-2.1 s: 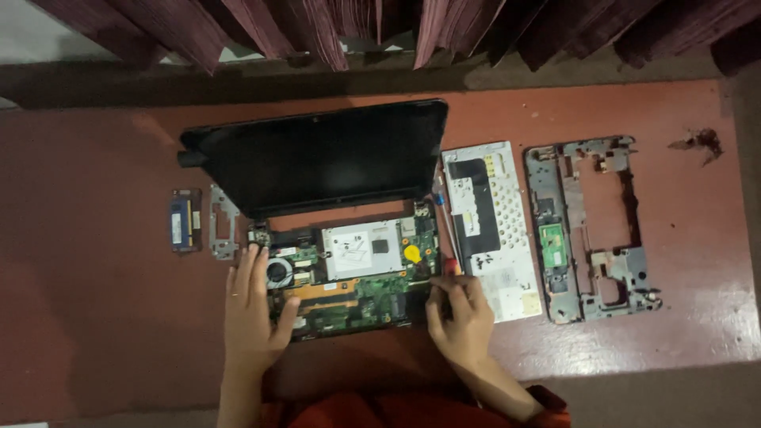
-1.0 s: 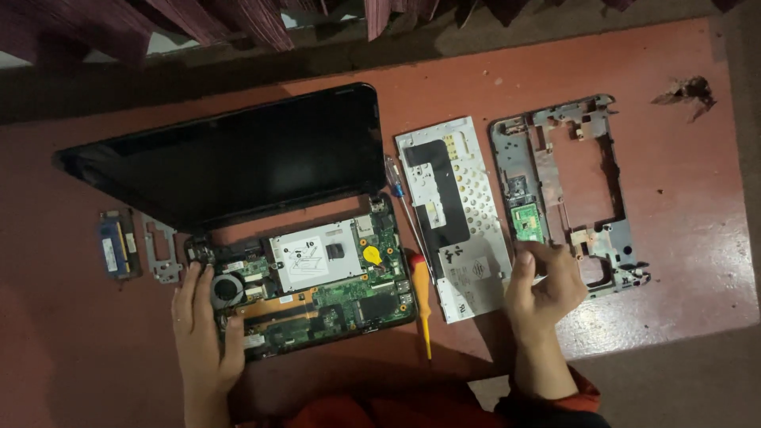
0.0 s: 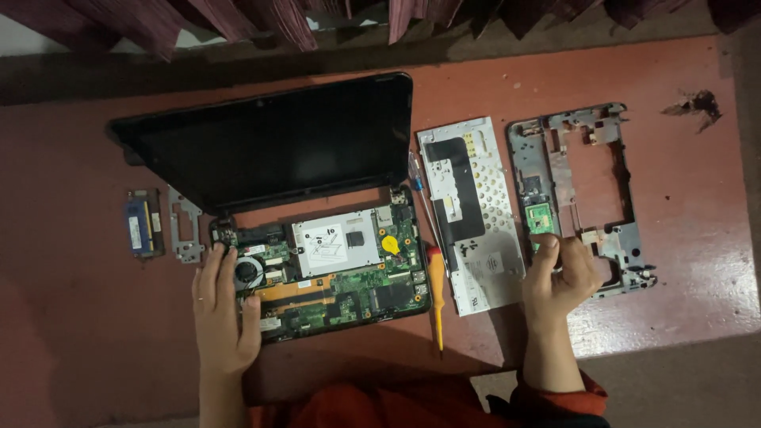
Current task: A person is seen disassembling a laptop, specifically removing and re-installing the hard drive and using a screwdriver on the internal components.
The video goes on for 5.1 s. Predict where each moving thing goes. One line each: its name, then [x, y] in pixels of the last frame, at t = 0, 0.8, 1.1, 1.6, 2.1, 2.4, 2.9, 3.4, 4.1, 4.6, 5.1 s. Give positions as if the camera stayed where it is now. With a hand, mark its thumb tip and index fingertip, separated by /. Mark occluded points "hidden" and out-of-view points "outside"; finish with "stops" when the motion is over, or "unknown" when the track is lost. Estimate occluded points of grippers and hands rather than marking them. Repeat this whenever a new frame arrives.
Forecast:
small screw: [668, 199] [668, 199] [668, 199] [668, 199] [668, 199] [668, 199] hidden hidden hidden [567, 364] outside
left hand: [251, 296]/[236, 251] [249, 296]/[232, 254] [249, 295]/[233, 254] [252, 293]/[234, 252] [255, 291]/[236, 251] [254, 292]/[235, 251] [263, 293]/[242, 252] [264, 291]/[242, 251] [277, 283]/[243, 251] [254, 308]/[212, 266] outside
right hand: [555, 237]/[545, 267] [561, 242]/[536, 242] [518, 235]/[516, 228] [474, 256]/[477, 239] [476, 257]/[475, 240] [508, 238]/[497, 236] [690, 214]/[684, 194] [681, 212]/[674, 197] [668, 216]/[664, 205] [561, 350]/[544, 361] outside

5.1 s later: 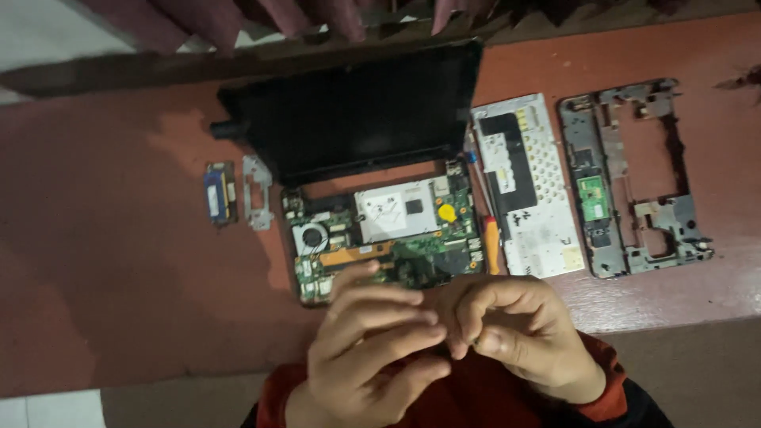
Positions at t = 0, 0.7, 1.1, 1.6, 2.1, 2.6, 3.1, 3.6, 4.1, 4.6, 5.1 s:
yellow screwdriver with red cap: [493, 253] [493, 253] [485, 263] [500, 274] [521, 314] [462, 364] [446, 333] [445, 231] [320, 260] [294, 266] [287, 269]
small screw: [471, 344] hidden hidden hidden [364, 303] [349, 336] [327, 325] hidden hidden hidden hidden
left hand: [452, 365]/[443, 336] [332, 312]/[331, 313] [301, 293]/[290, 302] [341, 285]/[329, 275] [364, 301]/[341, 270] [351, 332]/[328, 326] [339, 331]/[296, 316] [325, 286]/[303, 254] [330, 291]/[317, 266] [323, 295]/[299, 266] [261, 266]/[270, 259]
right hand: [477, 331]/[466, 342] [471, 246]/[465, 233] [472, 255]/[488, 225] [486, 268]/[489, 253] [573, 286]/[530, 282] [484, 366]/[467, 355] [481, 313]/[440, 309] [441, 243]/[473, 211] [299, 271]/[298, 255] [283, 285]/[275, 257] [239, 317]/[303, 262]

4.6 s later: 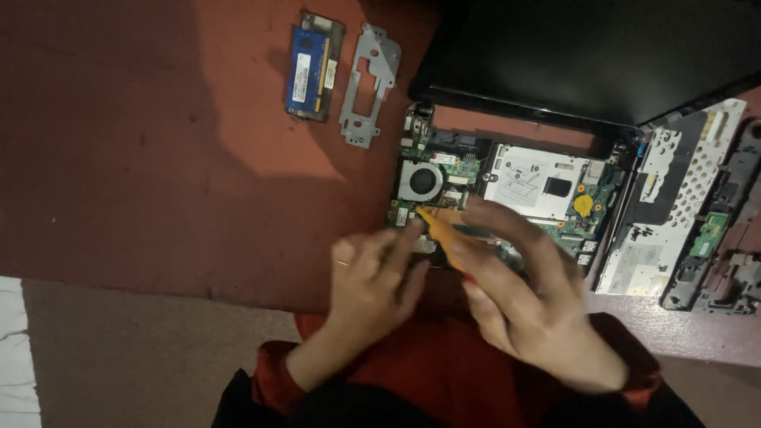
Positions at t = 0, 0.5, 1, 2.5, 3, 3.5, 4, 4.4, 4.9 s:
yellow screwdriver with red cap: [447, 239] [451, 252] [441, 261] [454, 256] [476, 264] [499, 271] [714, 294] [614, 274] [607, 280]
left hand: [426, 262]/[417, 224] [455, 252]/[455, 237] [440, 284]/[461, 209] [436, 300]/[480, 200] [443, 243]/[444, 256] [452, 279]/[476, 208] [413, 231]/[407, 199] [407, 220]/[414, 201] [410, 219]/[438, 205]
right hand: [464, 280]/[460, 236] [395, 306]/[516, 264] [399, 252]/[467, 257] [457, 274]/[465, 242] [454, 284]/[441, 256] [489, 300]/[502, 255] [732, 279]/[751, 288] [621, 253]/[635, 241] [607, 254]/[624, 230]

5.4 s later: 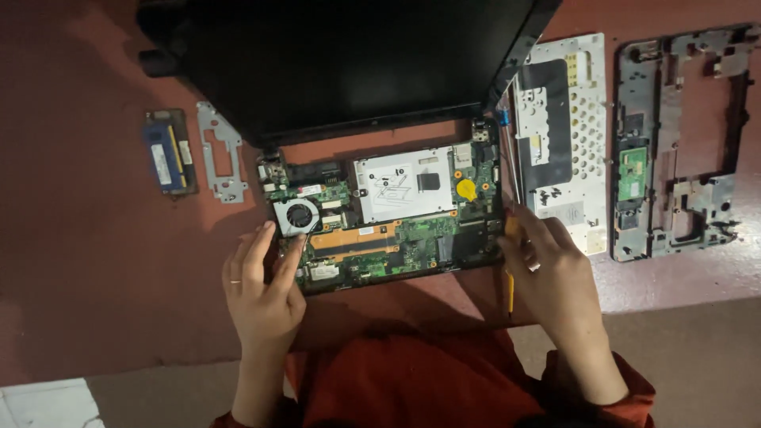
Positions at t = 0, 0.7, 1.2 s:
left hand: [283, 260]/[309, 240] [274, 277]/[291, 249] [295, 274]/[305, 248]

